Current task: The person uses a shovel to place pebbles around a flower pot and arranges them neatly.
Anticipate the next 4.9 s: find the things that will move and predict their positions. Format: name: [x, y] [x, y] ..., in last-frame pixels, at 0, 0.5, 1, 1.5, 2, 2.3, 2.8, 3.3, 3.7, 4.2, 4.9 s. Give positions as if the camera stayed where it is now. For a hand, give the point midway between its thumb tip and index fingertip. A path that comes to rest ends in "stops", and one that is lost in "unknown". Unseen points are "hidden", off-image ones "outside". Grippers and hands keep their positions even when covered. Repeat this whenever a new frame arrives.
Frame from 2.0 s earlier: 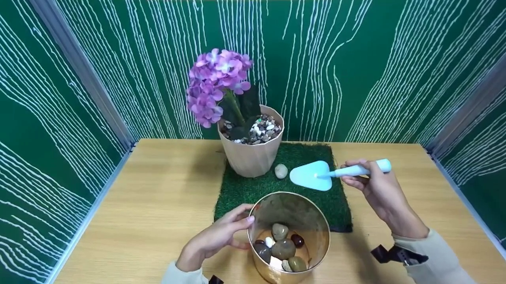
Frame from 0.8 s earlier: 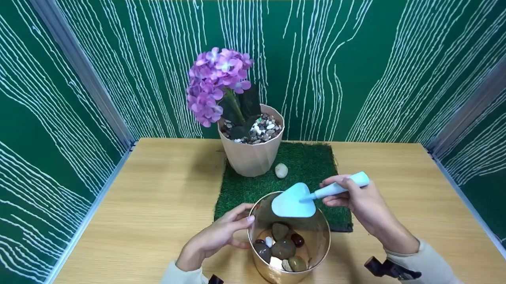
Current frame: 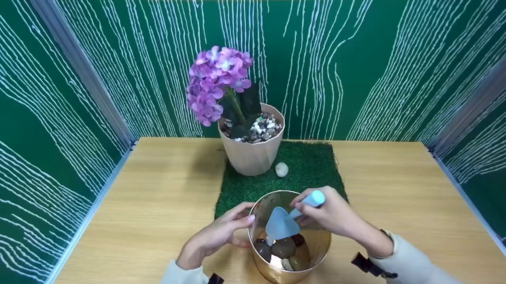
light blue plastic shovel: [293, 215] [284, 222] [282, 227] [283, 235] stops
dark brown round pebble: [263, 250] [263, 250] [263, 250] [266, 257] [266, 257] [267, 259] [267, 258] [268, 259] [271, 262] [273, 262] [275, 264]
right hand: [303, 205] [290, 214] [289, 221] [286, 229] stops

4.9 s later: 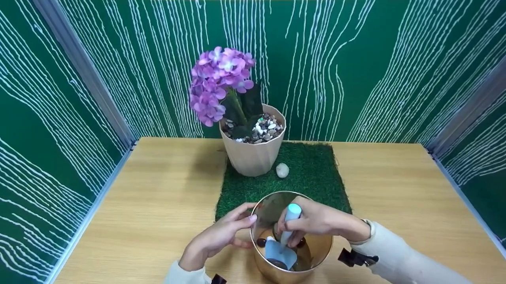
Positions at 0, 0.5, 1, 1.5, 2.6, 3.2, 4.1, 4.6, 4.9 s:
light blue plastic shovel: [285, 237] [288, 238] [296, 235] [304, 235] [312, 234] [319, 220] [335, 185] [339, 176] [336, 174]
dark brown round pebble: [277, 264] [277, 264] [281, 262] [285, 260] [290, 257] [293, 240] [308, 196] [314, 183] [313, 179]
right hand: [291, 229] [295, 224] [306, 217] [320, 215] [332, 211] [340, 198] [362, 167] [365, 159] [362, 158]

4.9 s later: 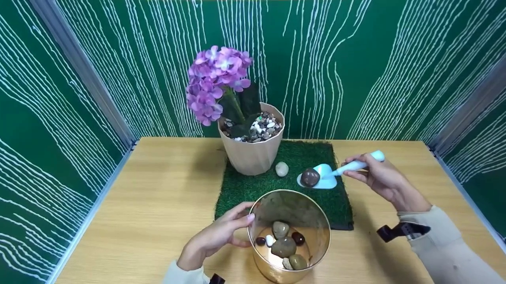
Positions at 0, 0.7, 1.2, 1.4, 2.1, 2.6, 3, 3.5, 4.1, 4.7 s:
light blue plastic shovel: [334, 173] [312, 180] [302, 180] [299, 181] [296, 182] [303, 186] [322, 180] [336, 171] [333, 182] [322, 201]
dark brown round pebble: [310, 177] [288, 182] [278, 180] [275, 180] stops
right hand: [361, 157] [334, 167] [324, 169] [321, 170] [317, 170] [324, 174] [347, 168] [364, 158] [362, 164] [347, 182]

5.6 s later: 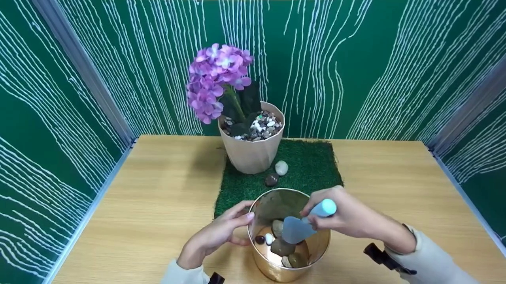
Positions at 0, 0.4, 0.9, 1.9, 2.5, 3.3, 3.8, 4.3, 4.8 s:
light blue plastic shovel: [306, 222] [302, 233] [299, 238] [294, 247] [293, 243] [291, 242] [293, 239] [298, 237] [303, 234]
olive tan pebble: [297, 260] [297, 260] [297, 260] hidden hidden hidden [281, 266] [283, 266] [285, 264]
right hand: [315, 218] [308, 233] [306, 239] [300, 248] [298, 241] [297, 234] [301, 225] [311, 218] [320, 212]

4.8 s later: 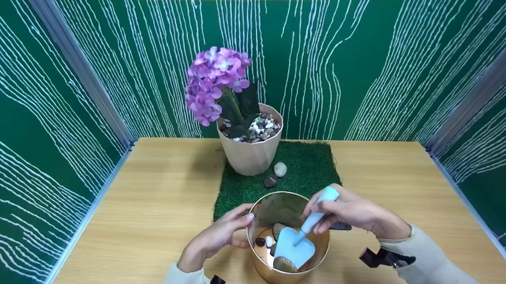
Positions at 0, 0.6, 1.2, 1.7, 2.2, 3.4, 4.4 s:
light blue plastic shovel: [302, 234] [306, 232] [307, 231] [309, 228] [315, 214] [332, 166] [314, 180]
olive tan pebble: [285, 265] [287, 263] [287, 261] [289, 255] [293, 235] [306, 171] [289, 180]
right hand: [319, 212] [324, 207] [326, 205] [327, 203] [335, 191] [361, 148] [338, 170]

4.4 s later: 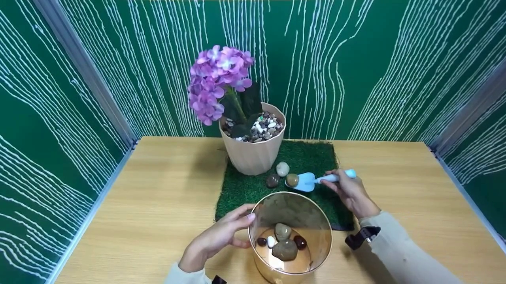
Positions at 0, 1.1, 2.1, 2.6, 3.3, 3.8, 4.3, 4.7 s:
light blue plastic shovel: [317, 181] [326, 172] [337, 181] [318, 211] [293, 237] [288, 243] [288, 249] [290, 247]
right hand: [341, 171] [351, 163] [368, 165] [339, 195] [300, 232] [293, 240] [291, 248] [294, 244]

